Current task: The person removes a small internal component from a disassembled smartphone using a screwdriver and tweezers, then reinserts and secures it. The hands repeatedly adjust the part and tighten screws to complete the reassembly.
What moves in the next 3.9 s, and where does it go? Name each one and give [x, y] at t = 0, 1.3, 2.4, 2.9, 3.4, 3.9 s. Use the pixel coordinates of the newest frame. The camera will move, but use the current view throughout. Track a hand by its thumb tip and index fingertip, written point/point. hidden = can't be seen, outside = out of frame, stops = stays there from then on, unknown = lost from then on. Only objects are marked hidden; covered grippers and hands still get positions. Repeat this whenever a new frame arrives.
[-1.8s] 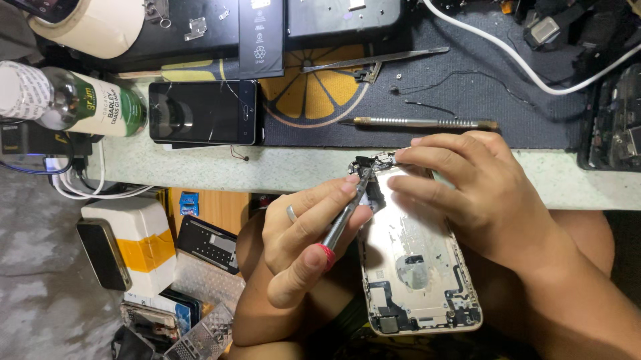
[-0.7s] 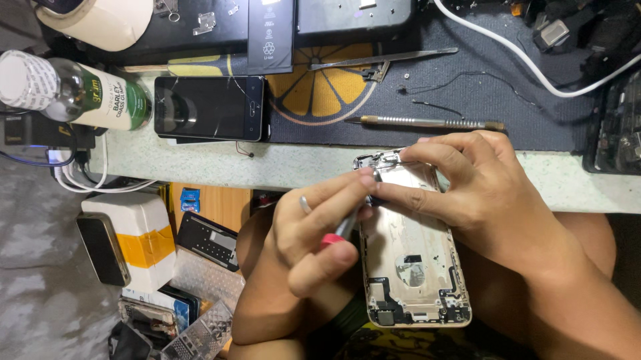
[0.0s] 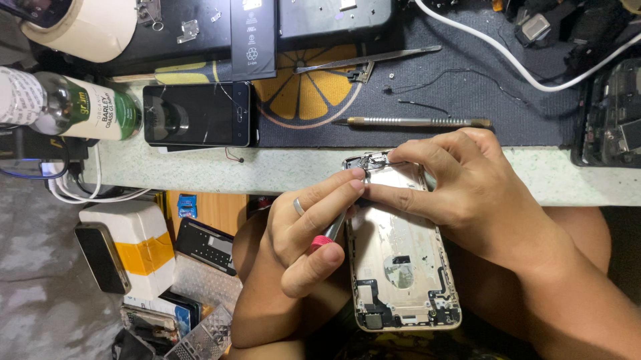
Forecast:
silver screwdriver with red cap: [339, 220] [365, 223] [360, 215] stops
left hand: [357, 233]/[342, 237] [379, 263]/[376, 274] [374, 259]/[368, 219] [378, 269]/[378, 247] [378, 268]/[377, 236] [374, 270]/[364, 217]
right hand: [402, 200]/[367, 192] [405, 205]/[377, 194] [413, 203]/[390, 188] stops

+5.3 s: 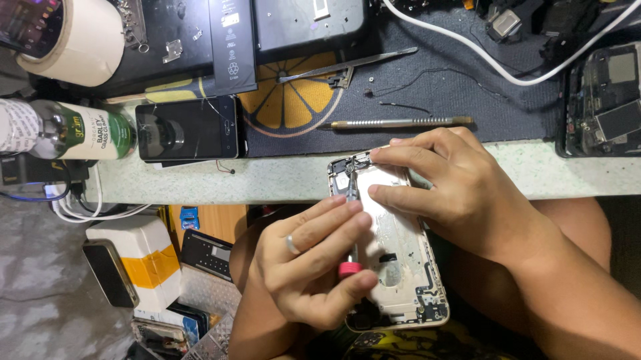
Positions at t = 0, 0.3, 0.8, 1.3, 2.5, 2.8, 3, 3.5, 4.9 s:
silver screwdriver with red cap: [352, 220] [350, 219] [344, 214] [346, 212] [309, 217] [282, 214] [266, 213] [258, 213] [315, 259]
opened gold phone housing: [389, 240] [387, 242] [386, 239] [384, 240] [386, 239] [401, 225] [398, 208] [371, 183] [378, 147]
small black phone component: hidden hidden [350, 189] [349, 189] [336, 190] [309, 185] [291, 185] [274, 188] [354, 175]
ribbed metal craft knife: [398, 123] [398, 123] [398, 123] [398, 123] [398, 123] [398, 123] [382, 108] [375, 92] [379, 100]
left hand: [376, 268]/[362, 271] [376, 265]/[365, 269] [376, 256]/[361, 262] [366, 254]/[355, 266] [319, 230]/[286, 254] [301, 220]/[243, 260] [289, 215]/[227, 264] [288, 203]/[213, 248] [343, 259]/outside
right hand: [397, 202]/[377, 191] [398, 204]/[375, 190] [398, 202]/[373, 190] [398, 200]/[373, 189] [394, 199]/[374, 189] [391, 190]/[372, 171] [389, 171]/[358, 152] [383, 143]/[338, 139] [389, 166]/[376, 127]

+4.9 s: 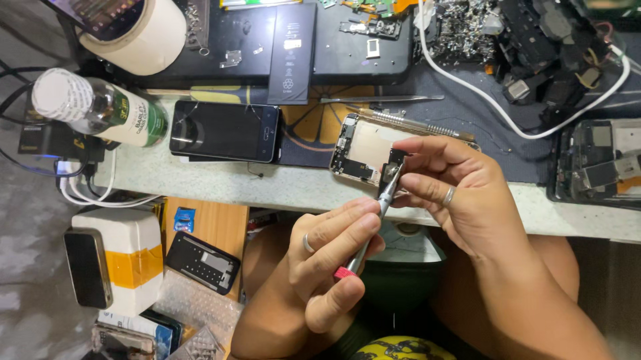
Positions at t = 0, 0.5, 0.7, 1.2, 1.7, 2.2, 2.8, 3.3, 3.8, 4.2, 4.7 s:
silver screwdriver with red cap: [373, 220] [358, 210] [360, 213] [342, 185] [335, 175] [341, 180] [341, 175] [341, 174] [337, 168] [365, 165] [383, 178]
small black phone component: [394, 170] [404, 182] [407, 184] [409, 185] [415, 182] [426, 181] [418, 177] [425, 182] [428, 174] [429, 168] [435, 172]
left hand: [380, 235]/[357, 279] [346, 228]/[303, 227] [348, 232]/[306, 239] [312, 198]/[263, 194] [306, 186]/[263, 172] [317, 187]/[273, 171] [319, 180]/[279, 167] [319, 180]/[278, 167] [314, 175]/[273, 161] [356, 183]/[322, 187] [380, 192]/[349, 198]
right hand: [409, 176]/[401, 144] [421, 184]/[413, 145] [425, 186]/[408, 148] [424, 187]/[407, 151] [432, 171]/[410, 146] [443, 155]/[425, 146] [437, 160]/[421, 145] [431, 164]/[423, 156] [433, 169]/[427, 146] [436, 163]/[429, 139] [438, 160]/[431, 146]

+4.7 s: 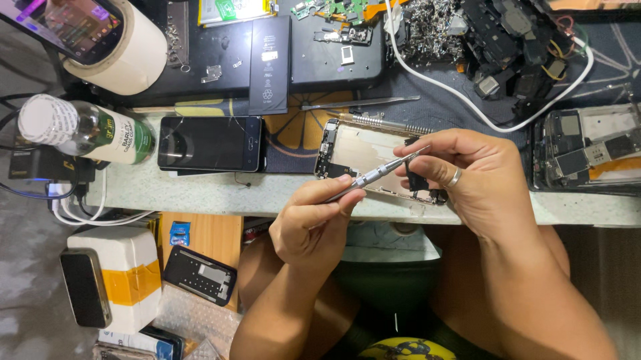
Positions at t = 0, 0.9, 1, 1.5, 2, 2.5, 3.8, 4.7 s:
left hand: [363, 194]/[333, 201] [359, 196]/[391, 154] [360, 194]/[390, 155] [358, 189]/[382, 153] [359, 187]/[384, 154] [364, 190]/[392, 164] [376, 184]/[388, 151] [380, 189]/[389, 162]
right hand: [418, 160]/[411, 147] [416, 163]/[408, 149] [415, 161]/[408, 150] [430, 156]/[415, 149] [428, 152]/[418, 141] [418, 161]/[415, 149] [429, 156]/[417, 149] [416, 165]/[410, 161]

